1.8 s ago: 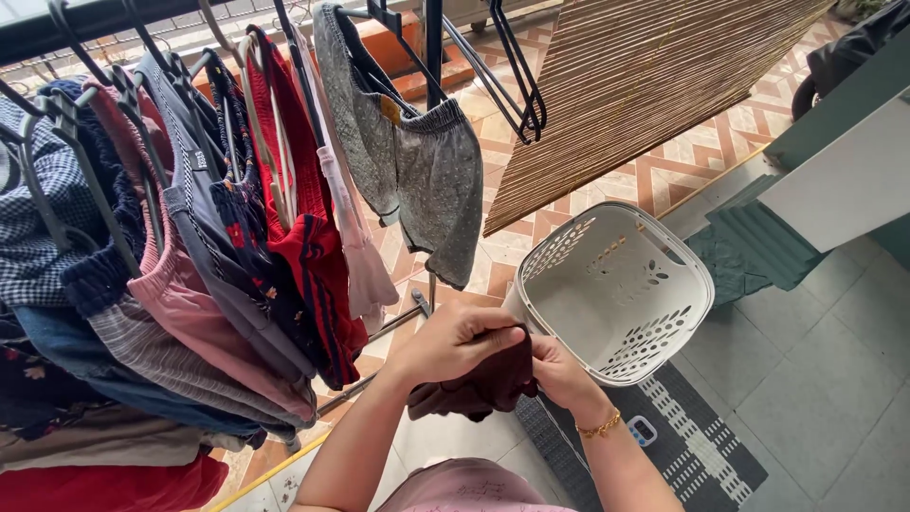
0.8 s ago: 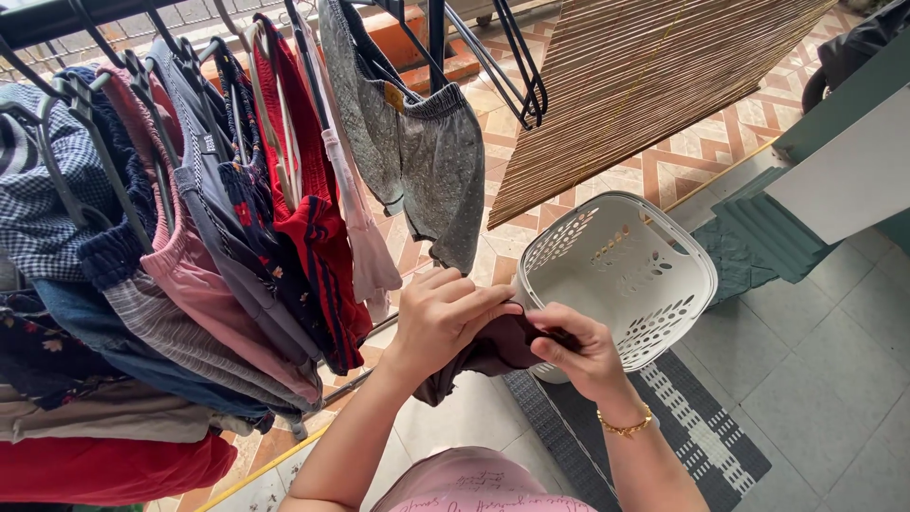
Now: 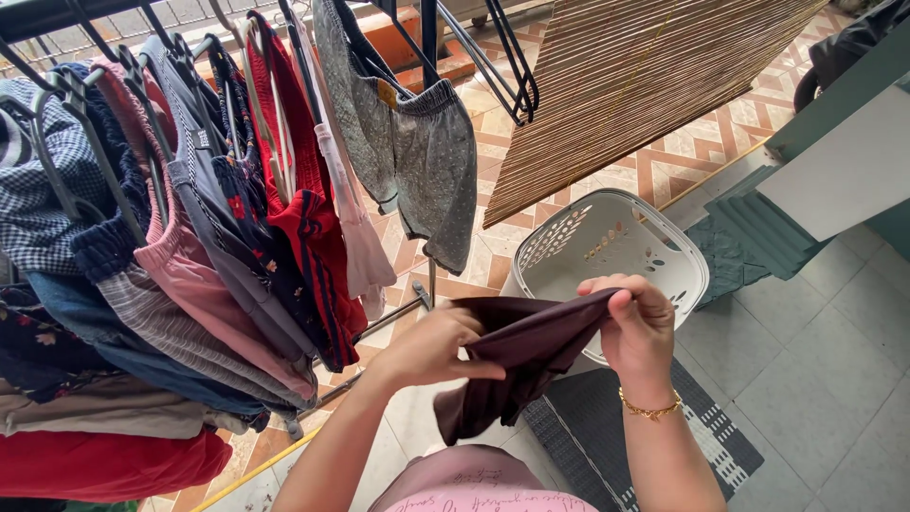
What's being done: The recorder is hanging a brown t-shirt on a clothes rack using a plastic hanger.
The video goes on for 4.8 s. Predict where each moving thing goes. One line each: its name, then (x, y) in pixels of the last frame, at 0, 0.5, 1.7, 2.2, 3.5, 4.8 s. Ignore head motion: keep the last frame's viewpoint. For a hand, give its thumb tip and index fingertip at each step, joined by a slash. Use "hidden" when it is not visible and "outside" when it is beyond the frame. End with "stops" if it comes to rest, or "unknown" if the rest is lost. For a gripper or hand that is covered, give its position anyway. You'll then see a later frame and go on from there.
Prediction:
brown t-shirt: (512, 356) (533, 348) (464, 340) (553, 340) (541, 296) (557, 335)
left hand: (497, 379)/(467, 358) (468, 317)/(451, 301) (410, 240)/(411, 226) (554, 328)/(560, 266) (395, 180)/(373, 197) (402, 280)/(401, 269)
right hand: (623, 297)/(608, 296) (609, 343)/(628, 323) (535, 327)/(524, 320) (560, 339)/(541, 278) (783, 314)/(767, 304) (747, 332)/(749, 317)

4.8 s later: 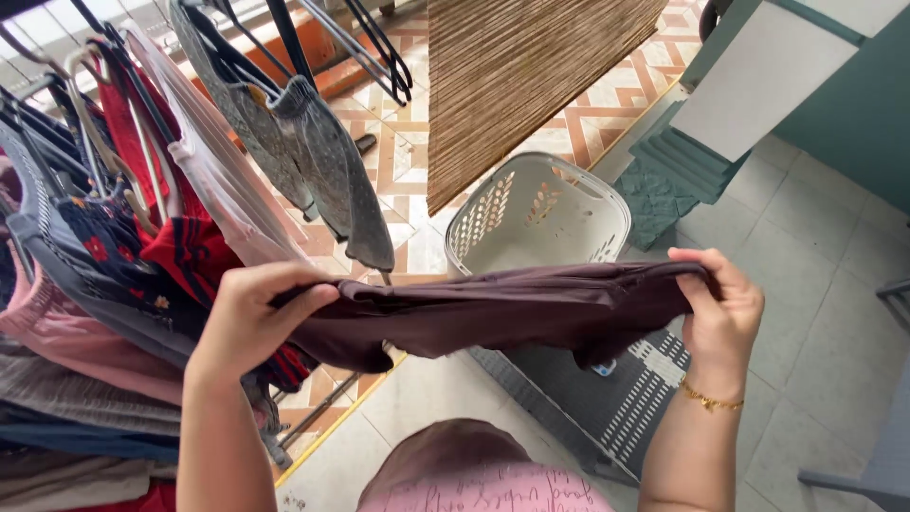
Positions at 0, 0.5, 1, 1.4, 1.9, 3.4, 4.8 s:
brown t-shirt: (498, 313) (507, 343) (495, 338) (463, 321) (460, 306) (443, 337) (471, 326)
left hand: (330, 291)/(327, 281) (354, 318)/(343, 304) (359, 322)/(324, 309) (323, 332)/(301, 311) (314, 298)/(304, 283) (326, 319)/(314, 310) (351, 268)/(369, 274)
right hand: (676, 272)/(675, 257) (681, 288)/(684, 286) (648, 296)/(645, 288) (633, 250)/(643, 245) (628, 250)/(622, 237) (562, 280)/(562, 272) (605, 286)/(605, 278)

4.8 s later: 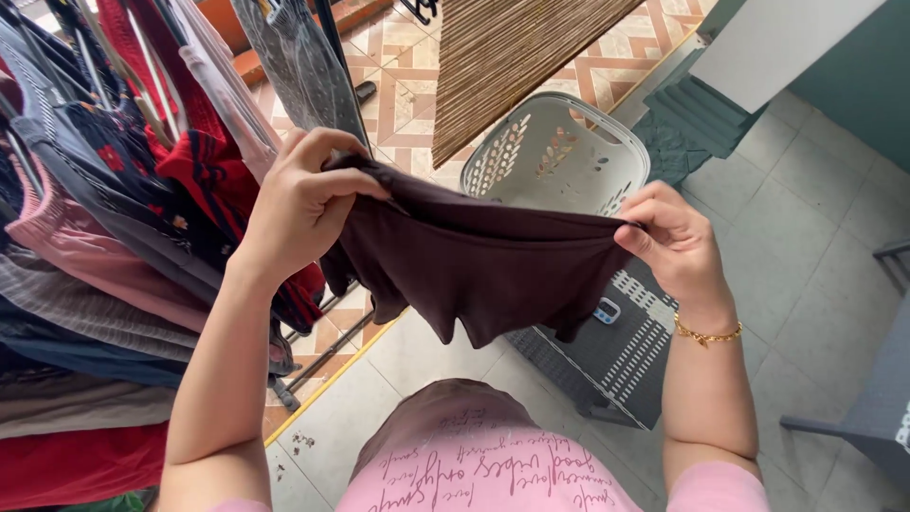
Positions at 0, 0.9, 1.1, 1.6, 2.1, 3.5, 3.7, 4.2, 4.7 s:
brown t-shirt: (476, 263) (512, 322) (506, 346) (493, 368) (421, 295) (439, 123) (443, 112) (442, 103) (431, 112)
left hand: (356, 195)/(376, 201) (411, 286)/(406, 243) (378, 283)/(363, 261) (380, 312)/(338, 310) (305, 251)/(336, 227) (426, 93)/(445, 50) (433, 84)/(450, 44) (432, 86)/(449, 45) (426, 89)/(442, 50)
right hand: (615, 232)/(615, 224) (632, 325)/(642, 295) (648, 318)/(665, 308) (631, 320)/(650, 305) (560, 238)/(563, 222) outside outside outside outside

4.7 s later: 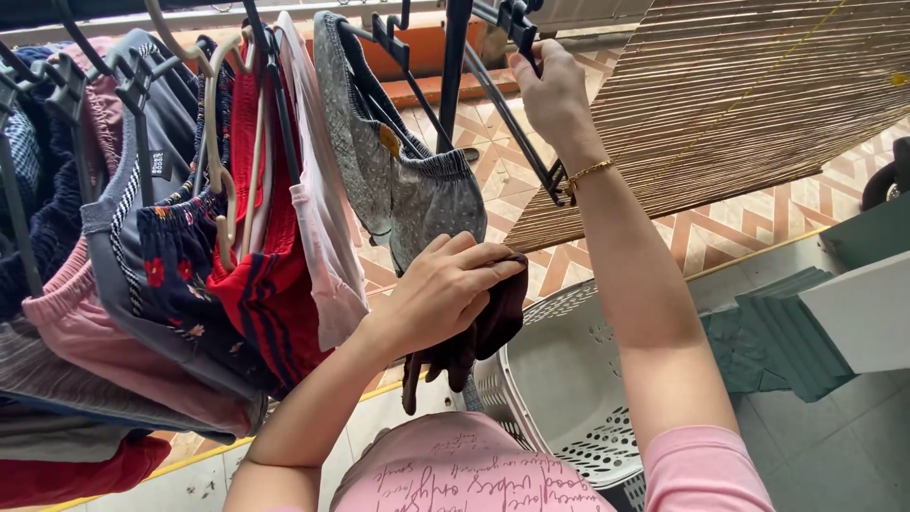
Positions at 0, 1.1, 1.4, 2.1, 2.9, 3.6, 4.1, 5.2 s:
brown t-shirt: (476, 324) (471, 326) (449, 311) (448, 298) (407, 316) (380, 303) (393, 312) (412, 313)
black plastic hanger: (526, 64) (592, 84) (728, 183) (603, 273) (543, 291) (516, 259) (546, 264) (473, 229)
black plastic hanger: (505, 100) (505, 100) (505, 100) (505, 100) (505, 100) (559, 101) (583, 108) (563, 125)
left hand: (482, 293)/(517, 265) (471, 280)/(506, 251) (448, 257)/(485, 230) (446, 250)/(477, 214) (417, 260)/(415, 241) (366, 247)/(369, 228) (387, 246)/(391, 229) (305, 233)/(304, 216)
right hand: (512, 50)/(516, 59) (595, 72)/(595, 70) (764, 186)/(772, 187) (639, 257)/(650, 253) (625, 206)/(586, 216) (581, 127)/(586, 93) (606, 126)/(614, 93) (548, 317)/(562, 309)

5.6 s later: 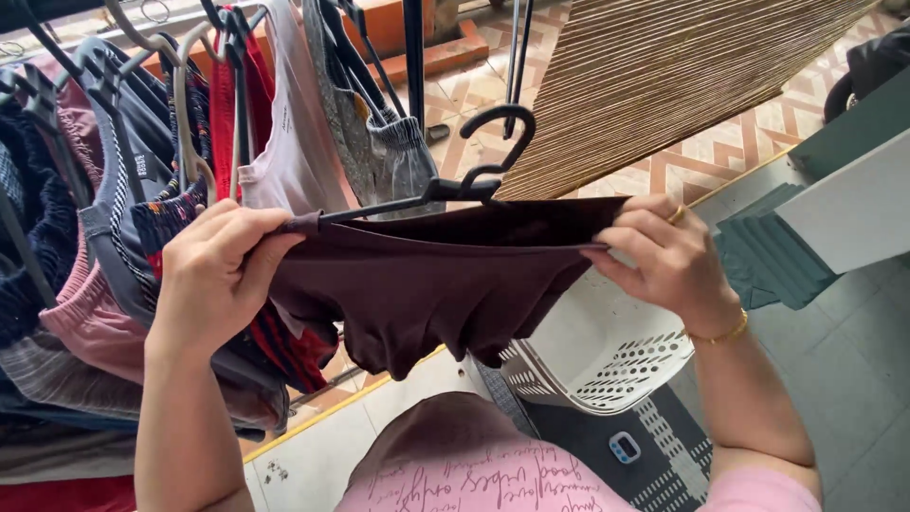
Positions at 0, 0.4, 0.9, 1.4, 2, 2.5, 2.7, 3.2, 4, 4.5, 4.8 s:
brown t-shirt: (434, 284) (414, 284) (461, 249) (469, 267) (496, 296) (493, 303) (495, 308) (496, 297) (544, 370) (549, 405) (530, 419)
black plastic hanger: (455, 196) (463, 179) (541, 97) (498, 143) (601, 224) (593, 252) (597, 262) (651, 252) (644, 307) (666, 356) (657, 360)
left hand: (294, 235)/(286, 218) (286, 213)/(276, 206) (452, 235)/(434, 185) (380, 160)/(376, 162) (455, 236)/(434, 203) (405, 307)/(396, 304) (398, 294)/(393, 294) (356, 310)/(355, 289) (450, 278)/(480, 275) (477, 340)/(482, 338) (481, 351)/(475, 335)
right hand: (586, 256)/(605, 246) (535, 226)/(552, 182) (605, 130)/(615, 114) (572, 165)/(574, 152) (629, 259)/(636, 241) (619, 287)/(625, 279) (619, 296)/(627, 286) (669, 290)/(669, 281) (686, 343)/(690, 333) (708, 384)/(716, 370) (698, 386)/(706, 376)

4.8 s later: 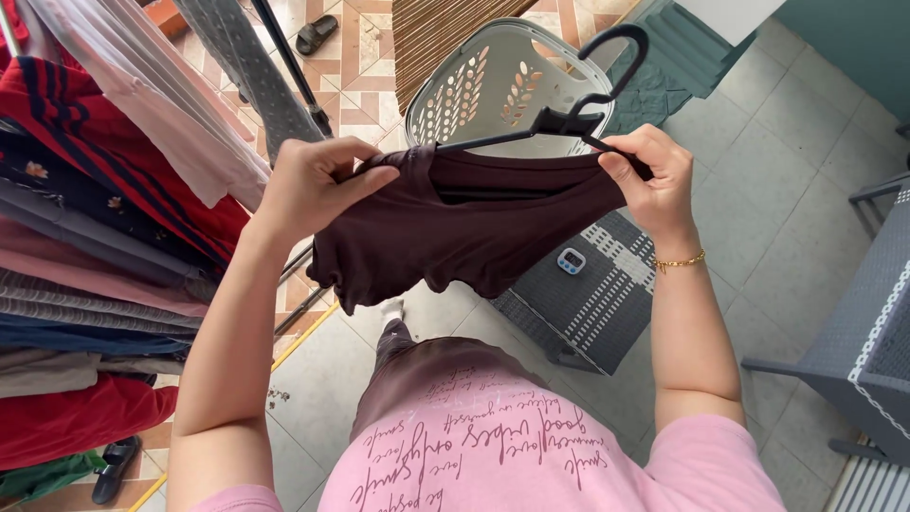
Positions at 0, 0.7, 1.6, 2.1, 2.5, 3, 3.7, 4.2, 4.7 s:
brown t-shirt: (455, 230) (447, 227) (462, 155) (440, 114) (413, 105) (392, 125) (354, 62) (346, 25) outside
black plastic hanger: (555, 134) (537, 150) (554, 51) (533, 4) outside (411, 27) (371, 5) outside outside
left hand: (388, 173)/(381, 162) (367, 192)/(349, 172) (331, 145)/(320, 139) (281, 93)/(278, 91) (317, 64)/(277, 23) (323, 7)/outside (397, 90)/(391, 84) (403, 62)/(385, 52) (389, 20)/(362, 14)
right hand: (599, 154)/(605, 144) (591, 177)/(602, 171) (599, 125)/(602, 119) (564, 93)/(566, 90) (507, 89)/(505, 83) (468, 105)/(466, 105) (402, 99)/(402, 94) (392, 95)/(394, 77) (386, 75)/(382, 77)

